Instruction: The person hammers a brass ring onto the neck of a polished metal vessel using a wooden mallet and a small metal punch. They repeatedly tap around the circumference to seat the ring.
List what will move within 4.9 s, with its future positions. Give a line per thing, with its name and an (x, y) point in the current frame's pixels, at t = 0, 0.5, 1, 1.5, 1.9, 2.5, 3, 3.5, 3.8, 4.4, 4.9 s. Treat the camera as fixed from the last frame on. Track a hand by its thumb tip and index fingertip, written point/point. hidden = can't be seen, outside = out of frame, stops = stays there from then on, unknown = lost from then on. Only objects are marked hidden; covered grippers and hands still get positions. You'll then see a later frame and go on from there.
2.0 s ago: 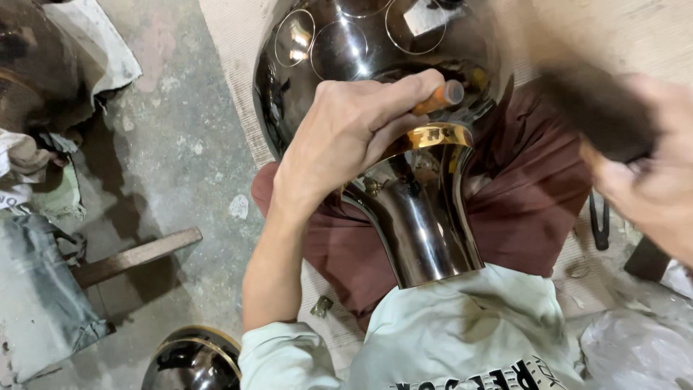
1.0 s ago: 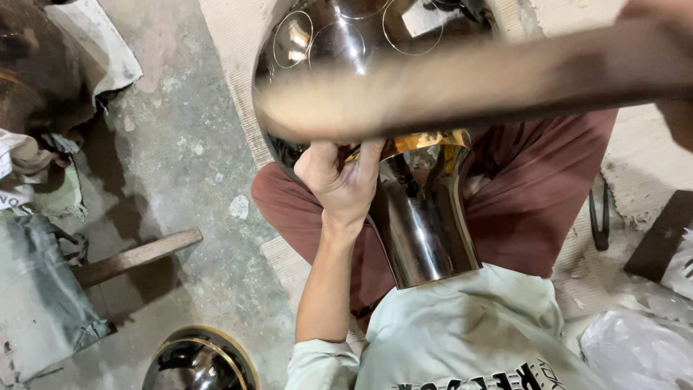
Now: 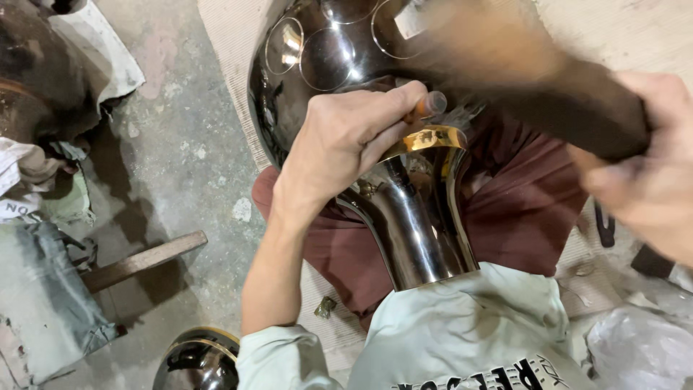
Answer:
flat wooden mallet: (536, 78) (578, 148) (533, 132) (539, 146) (537, 110) (583, 73) (526, 49) (445, 96) (413, 58) (542, 85) (609, 137)
orange-handled metal punch: (427, 106) (459, 126) (463, 109) (472, 131) (465, 114) (385, 110) (372, 120) (402, 116) (421, 114) (464, 108) (486, 130)
left hand: (404, 124)/(415, 101) (419, 132)/(451, 115) (441, 116)/(479, 89) (440, 120)/(480, 113) (449, 116)/(467, 101) (413, 107)/(407, 88) (401, 116)/(375, 112) (394, 130)/(384, 118) (395, 126)/(388, 123) (443, 120)/(463, 93) (442, 123)/(483, 111)
right hand: (584, 156)/(597, 117) (546, 167)/(567, 143) (518, 182)/(542, 164) (542, 172)/(562, 167) (563, 165)/(588, 139) (591, 155)/(607, 96) (619, 95)/(606, 57) (583, 103)/(556, 34) (608, 108)/(595, 48) (582, 151)/(612, 101) (551, 157)/(566, 142)

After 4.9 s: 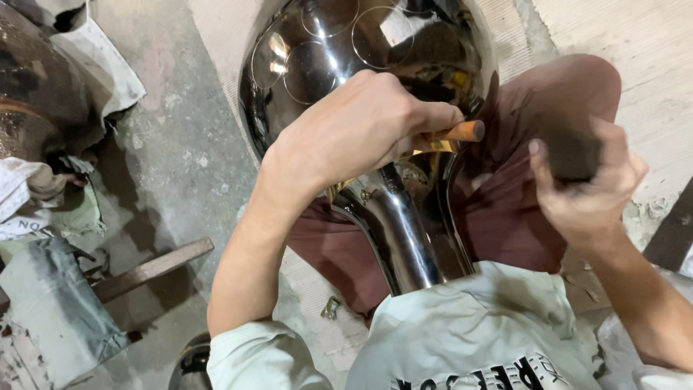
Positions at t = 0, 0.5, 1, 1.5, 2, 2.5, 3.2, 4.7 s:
flat wooden mallet: (568, 130) (488, 221) (479, 261) (385, 303) (519, 165) (500, 236) (500, 236) (572, 100)
orange-handled metal punch: (458, 132) (346, 256) (353, 246) (318, 249) (299, 217) (364, 232) (346, 249) (388, 141)
polished dark metal vessel with brass ring: (379, 106) (378, 118) (375, 128) (374, 118) (372, 115) (370, 114) (363, 125) (356, 126)
left hand: (415, 130)/(452, 114) (384, 242)/(361, 233) (380, 250)/(358, 234) (357, 280)/(340, 244) (327, 210)/(304, 202) (397, 230)/(376, 217) (375, 246)/(354, 232) (377, 159)/(394, 129)
right hand: (533, 146)/(545, 130) (467, 291)/(475, 244) (464, 261)/(468, 230) (465, 270)/(452, 233) (504, 213)/(535, 186) (436, 246)/(456, 182) (480, 282)/(439, 204) (557, 132)/(580, 95)

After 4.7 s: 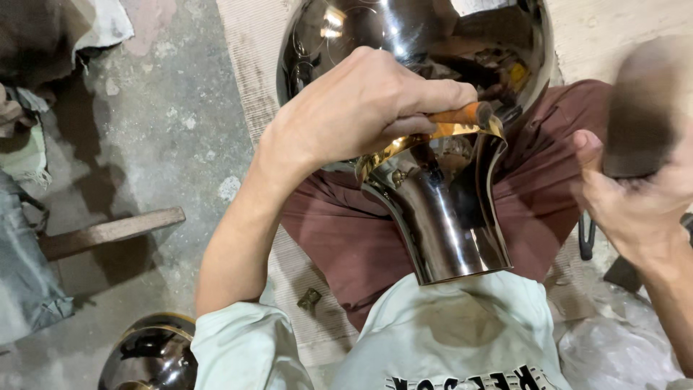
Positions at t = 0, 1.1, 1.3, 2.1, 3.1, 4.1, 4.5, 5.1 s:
flat wooden mallet: (644, 108) (573, 57) (539, 65) (437, 62) (503, 65) (558, 86) (622, 101) (554, 108)
orange-handled metal punch: (460, 114) (408, 96) (403, 100) (344, 135) hidden (465, 100) (467, 105) (459, 107)
left hand: (438, 132)/(474, 100) (411, 114)/(403, 91) (406, 117)/(399, 91) (376, 120)/(346, 118) (414, 113)/(402, 101) (441, 117)/(470, 85) (430, 114)/(483, 89) (441, 116)/(459, 102)
right hand: (588, 148)/(622, 115) (616, 96)/(612, 41) (616, 88)/(613, 34) (615, 62)/(597, 15) (628, 68)/(589, 26) (573, 144)/(603, 88) (569, 143)/(612, 108) (596, 152)/(603, 104)

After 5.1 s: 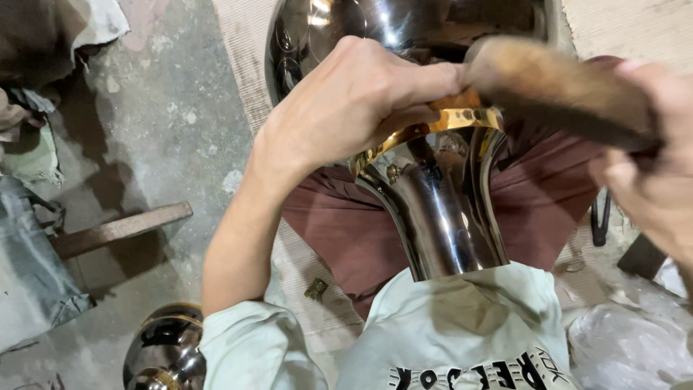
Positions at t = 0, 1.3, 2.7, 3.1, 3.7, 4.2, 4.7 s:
flat wooden mallet: (563, 95) (529, 20) (529, 63) (551, 85) (607, 104) (663, 99) (681, 77)
orange-handled metal punch: (455, 100) (351, 115) hidden (440, 90) (462, 78) (473, 85) (479, 88)
left hand: (436, 110)/(455, 94) (383, 100)/(352, 95) (428, 102)/(427, 84) (440, 110)/(450, 78) (436, 105)/(460, 55) (436, 101)/(489, 58) (438, 101)/(492, 64)
right hand: (611, 140)/(621, 88) (631, 47)/outside (640, 71)/(604, 45) (618, 126)/(640, 82) (609, 128)/(633, 103) (591, 127)/(641, 92) (613, 129)/(620, 115)

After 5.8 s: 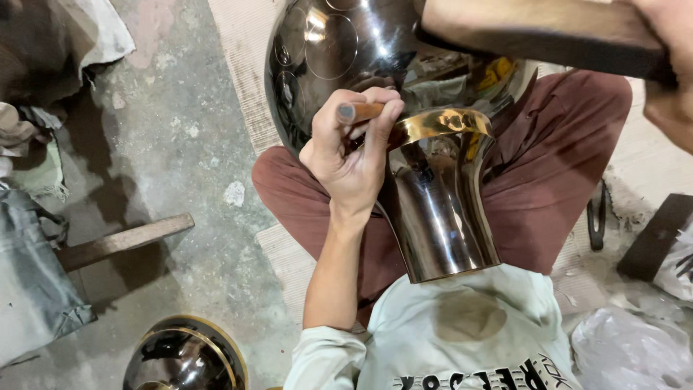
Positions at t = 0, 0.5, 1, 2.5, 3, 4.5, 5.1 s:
flat wooden mallet: (547, 32) (459, 79) (463, 60) (593, 101) (548, 117) (559, 56) (474, 76)
orange-handled metal punch: (361, 112) hidden hidden (483, 82) (480, 91) (366, 102) hidden
left hand: (391, 106)/(358, 92) (380, 116)/(360, 115) (390, 109)/(378, 110) (463, 106)/(489, 63) (439, 100)/(494, 78) (402, 91)/(376, 78) (389, 109)/(367, 99)
right hand: (632, 66)/(620, 32) (627, 63)/(609, 22) (628, 72)/(608, 27) (568, 152)/(599, 122) (556, 162)/(577, 126) (604, 99)/(601, 47) (596, 87)/(597, 33)

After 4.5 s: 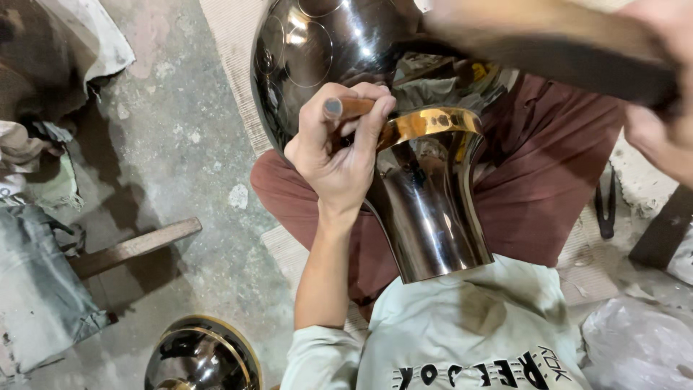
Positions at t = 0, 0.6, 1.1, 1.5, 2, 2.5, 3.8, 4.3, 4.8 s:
flat wooden mallet: (552, 46) (466, 69) (468, 72) (518, 60) (559, 113) (637, 162) (534, 136) (563, 82) (539, 49)
orange-handled metal punch: (350, 107) hidden hidden hidden (458, 103) (464, 67) (478, 103) (444, 78) (365, 98)
left hand: (386, 94)/(358, 83) (377, 111)/(353, 102) (384, 114)/(366, 108) (411, 104)/(404, 89) (427, 118)/(459, 82) (440, 91)/(475, 46) (439, 100)/(485, 82) (427, 101)/(440, 60) (395, 95)/(370, 87)
right hand: (603, 87)/(595, 34) (593, 75)/(591, 19) (586, 80)/(594, 21) (581, 98)/(595, 39) (575, 139)/(587, 118) (550, 171)/(575, 153) (536, 169)/(571, 154) (626, 137)/(630, 108) (629, 98)/(620, 66)

